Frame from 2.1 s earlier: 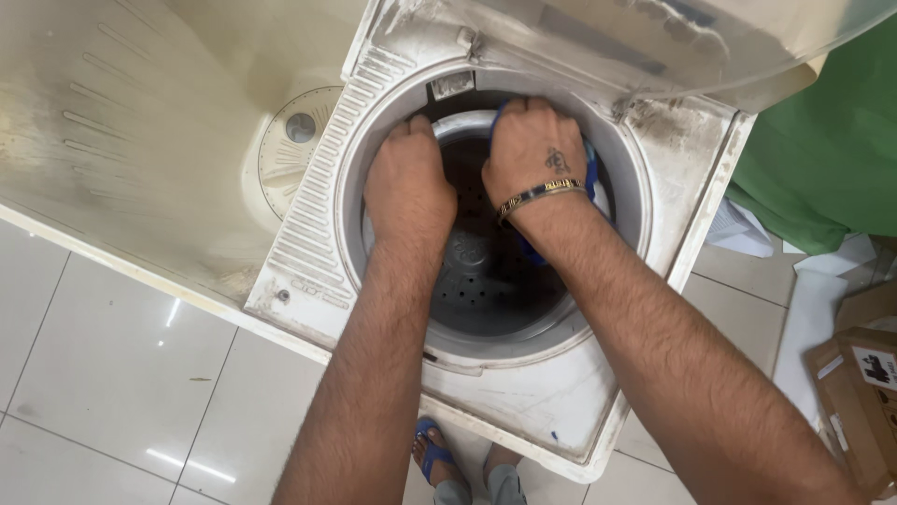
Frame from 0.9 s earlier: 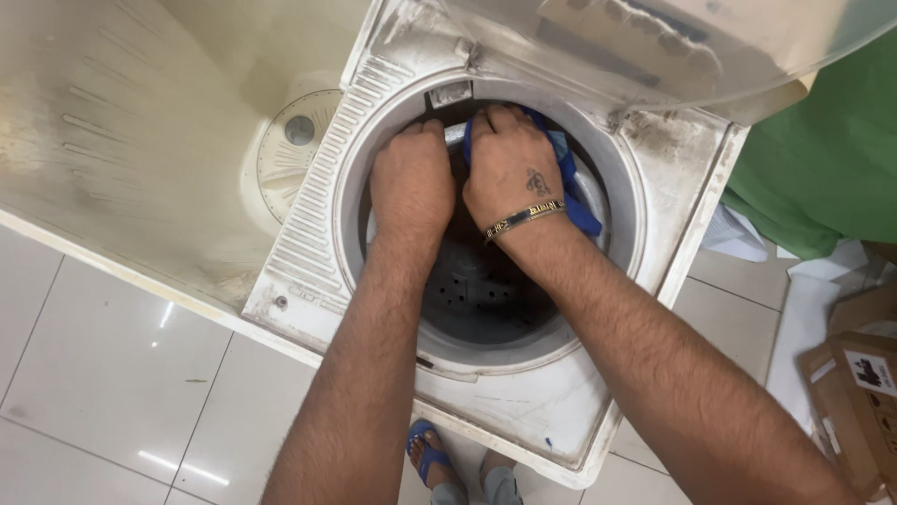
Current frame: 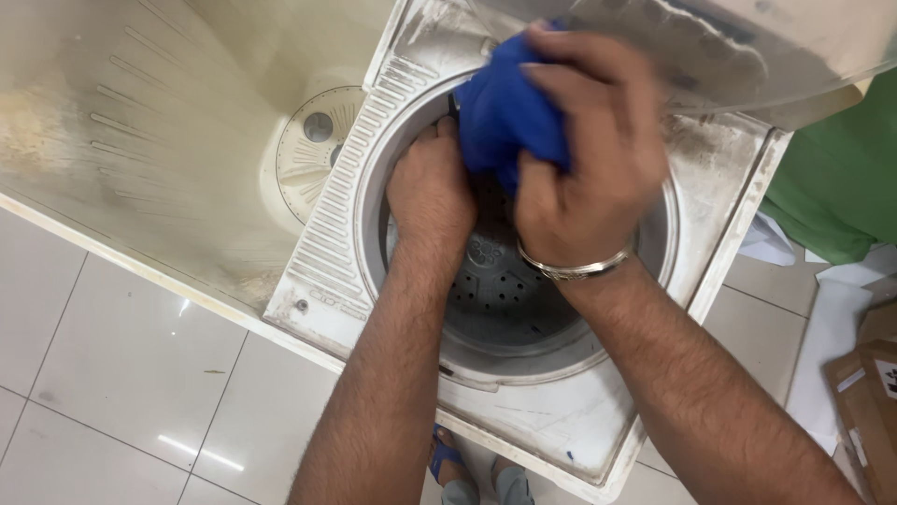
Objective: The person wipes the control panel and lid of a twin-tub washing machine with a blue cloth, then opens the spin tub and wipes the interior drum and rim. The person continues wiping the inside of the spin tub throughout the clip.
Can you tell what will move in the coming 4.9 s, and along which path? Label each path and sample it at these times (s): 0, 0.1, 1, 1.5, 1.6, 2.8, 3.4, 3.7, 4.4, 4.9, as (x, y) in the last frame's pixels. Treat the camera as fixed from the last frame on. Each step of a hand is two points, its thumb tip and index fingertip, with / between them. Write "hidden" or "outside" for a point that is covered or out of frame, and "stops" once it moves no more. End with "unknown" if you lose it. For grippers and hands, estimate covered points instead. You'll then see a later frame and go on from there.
blue cloth: (510, 112) (541, 83) (491, 108) (529, 99) (537, 95) (509, 119) (533, 122) (509, 139) (531, 186) (527, 214)
left hand: (457, 161)/(455, 140) (451, 162)/(451, 138) (454, 160)/(450, 140) (454, 158)/(451, 144) (453, 159)/(453, 147) (462, 157)/(461, 143) (460, 172)/(463, 153) (462, 181)/(459, 157) (462, 171)/(467, 160) (432, 191)/(435, 169)
right hand: (556, 139)/(541, 81) (571, 135)/(588, 74) (511, 174)/(525, 125) (482, 149)/(481, 129) (488, 156)/(474, 128) (491, 156)/(478, 98) (494, 166)/(494, 114) (488, 176)/(486, 120) (507, 183)/(508, 145) (516, 166)/(524, 129)

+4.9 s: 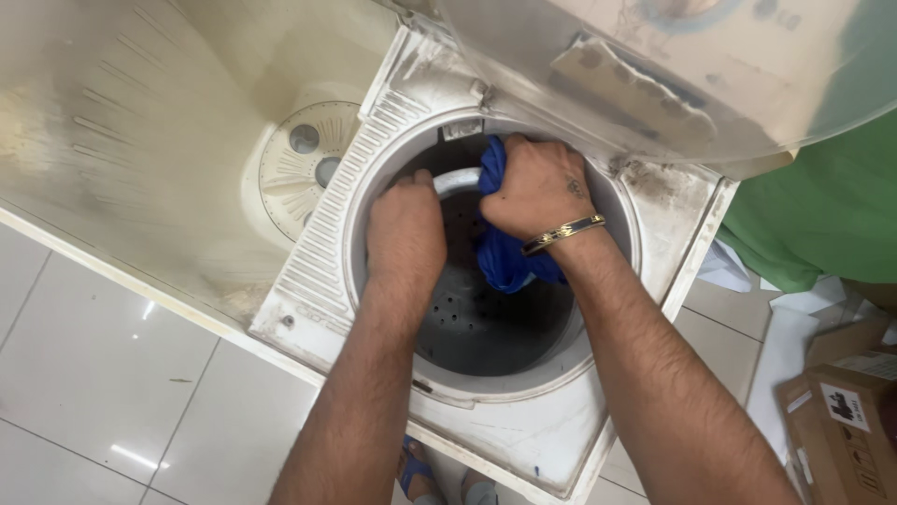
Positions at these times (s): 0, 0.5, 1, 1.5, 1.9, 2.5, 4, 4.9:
left hand: (421, 214)/(424, 194) (432, 225)/(427, 190) (461, 195)/(466, 182) (426, 214)/(425, 198) (473, 204)/(478, 181) (433, 224)/(419, 191) (479, 189)/(486, 182) (430, 200)/(436, 189)
right hand: (501, 196)/(510, 162) (498, 192)/(505, 175) (498, 194)/(505, 174) (509, 189)/(512, 176) (498, 187)/(508, 168) (522, 186)/(533, 177) (508, 179)/(515, 166) (515, 180)/(524, 170)

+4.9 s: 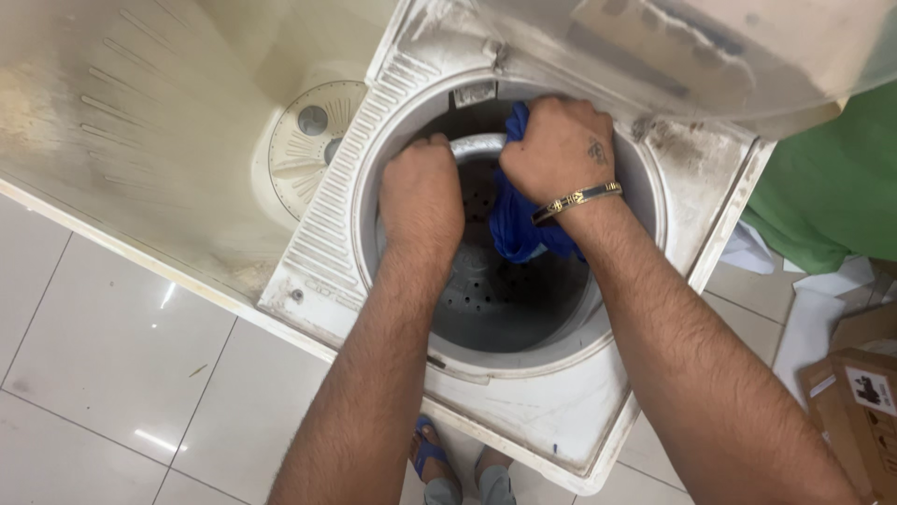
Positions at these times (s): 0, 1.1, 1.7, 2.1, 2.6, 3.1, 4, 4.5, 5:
blue cloth: (524, 216) (657, 114) (536, 140) (508, 180) (506, 189) (506, 196) (516, 200) (527, 208) (516, 210)
gray perforated spin drum: (488, 250) (495, 246) (480, 252) (485, 254) (473, 264) (477, 264) (485, 266) (486, 264) (474, 260)
left hand: (436, 170)/(442, 159) (469, 163)/(477, 149) (460, 162)/(462, 154) (455, 166)/(461, 158) (414, 202)/(413, 182) (417, 194)/(421, 182) (435, 201)/(438, 184) (443, 192)/(452, 171) (427, 204)/(430, 160)
right hand: (524, 145)/(533, 136) (645, 152)/(740, 43) (504, 215)/(512, 117) (496, 160)/(507, 134) (484, 124)/(484, 140) (468, 137)/(481, 153) (479, 140)/(495, 160) (486, 136)/(502, 158) (485, 129)/(508, 154)

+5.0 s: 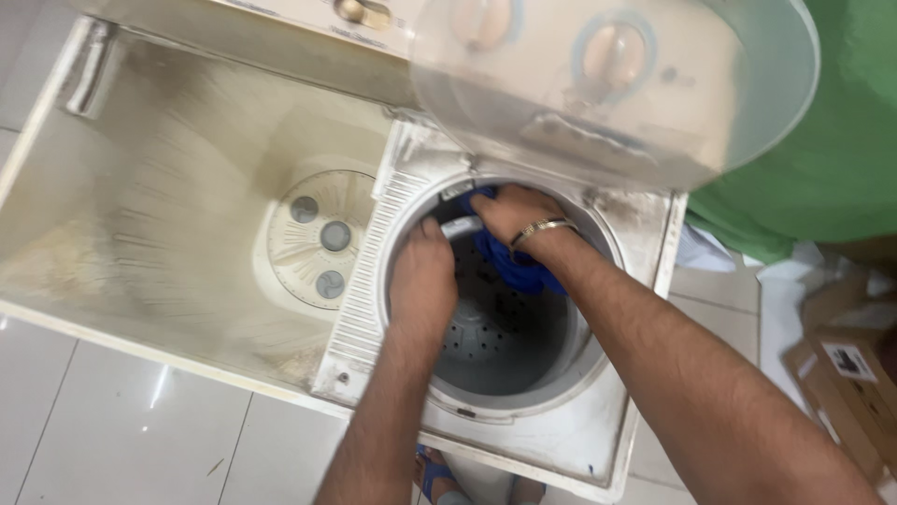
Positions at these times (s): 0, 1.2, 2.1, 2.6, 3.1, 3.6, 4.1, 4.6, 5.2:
blue cloth: (513, 261) (516, 264) (526, 266) (537, 276) (535, 274) (528, 264) (534, 267) stops
gray perforated spin drum: (485, 309) (481, 305) (481, 301) (489, 303) (494, 301) (482, 288) (487, 295) (491, 299) (489, 290)
left hand: (438, 269)/(436, 233) (434, 244)/(441, 224) (430, 238)/(431, 222) (440, 235)/(450, 216) (450, 240)/(462, 221) (447, 228)/(460, 210) (447, 238)/(457, 218) (470, 236)/(479, 224) (448, 248)/(452, 225)
right hand: (477, 202)/(497, 215) (489, 204)/(505, 218) (501, 199)/(519, 207) (509, 204)/(519, 214) (510, 206)/(520, 206) (507, 196)/(520, 210) (512, 201)/(517, 206) (515, 204)/(524, 209) (514, 202)/(525, 208)

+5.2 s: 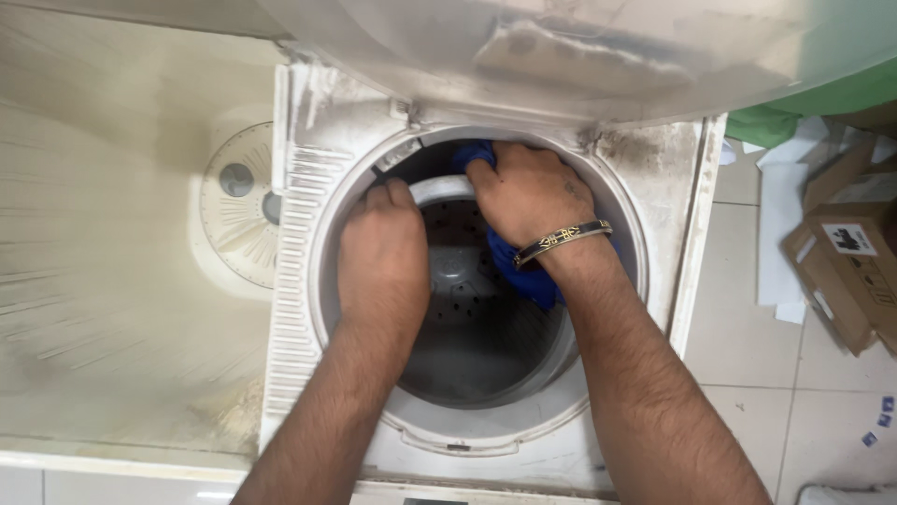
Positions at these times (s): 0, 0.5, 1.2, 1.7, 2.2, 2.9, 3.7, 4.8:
blue cloth: (516, 258) (515, 266) stops
left hand: (396, 240)/(397, 208) (434, 206)/(451, 175) (434, 207)/(445, 193) (392, 247)/(395, 202) (446, 204)/(457, 189) (419, 210)/(433, 197) (402, 208)/(407, 185) (453, 214)/(471, 188)
right hand: (478, 167)/(495, 168) (476, 163)/(490, 163) (476, 167)/(495, 171) (479, 165)/(502, 178) (482, 161)/(498, 181) (483, 163)/(500, 179) (486, 161)/(505, 180) (497, 163)/(503, 171)

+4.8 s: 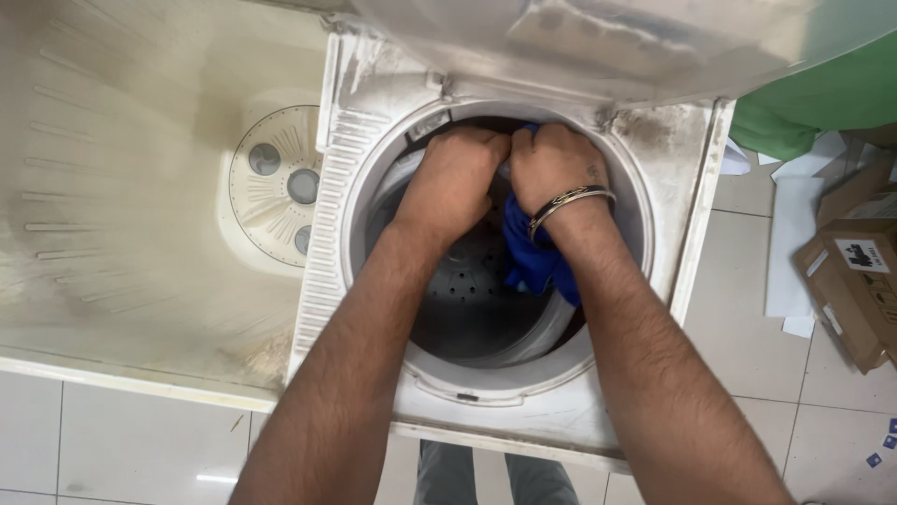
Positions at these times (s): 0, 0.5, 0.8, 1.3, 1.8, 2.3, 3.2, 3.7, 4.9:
left hand: (479, 187)/(497, 163) (422, 191)/(420, 162) (454, 167)/(464, 155) (419, 184)/(419, 153) (486, 175)/(499, 162) (412, 190)/(415, 161) (423, 179)/(425, 162) (484, 183)/(499, 165) (478, 176)/(495, 151)
right hand: (521, 144)/(526, 154) (512, 130)/(533, 151) (515, 133)/(536, 153) (519, 129)/(532, 143) (515, 126)/(525, 152) (514, 149)/(515, 148) (518, 146)/(520, 149) (517, 147)/(521, 150) (507, 147)/(526, 157)

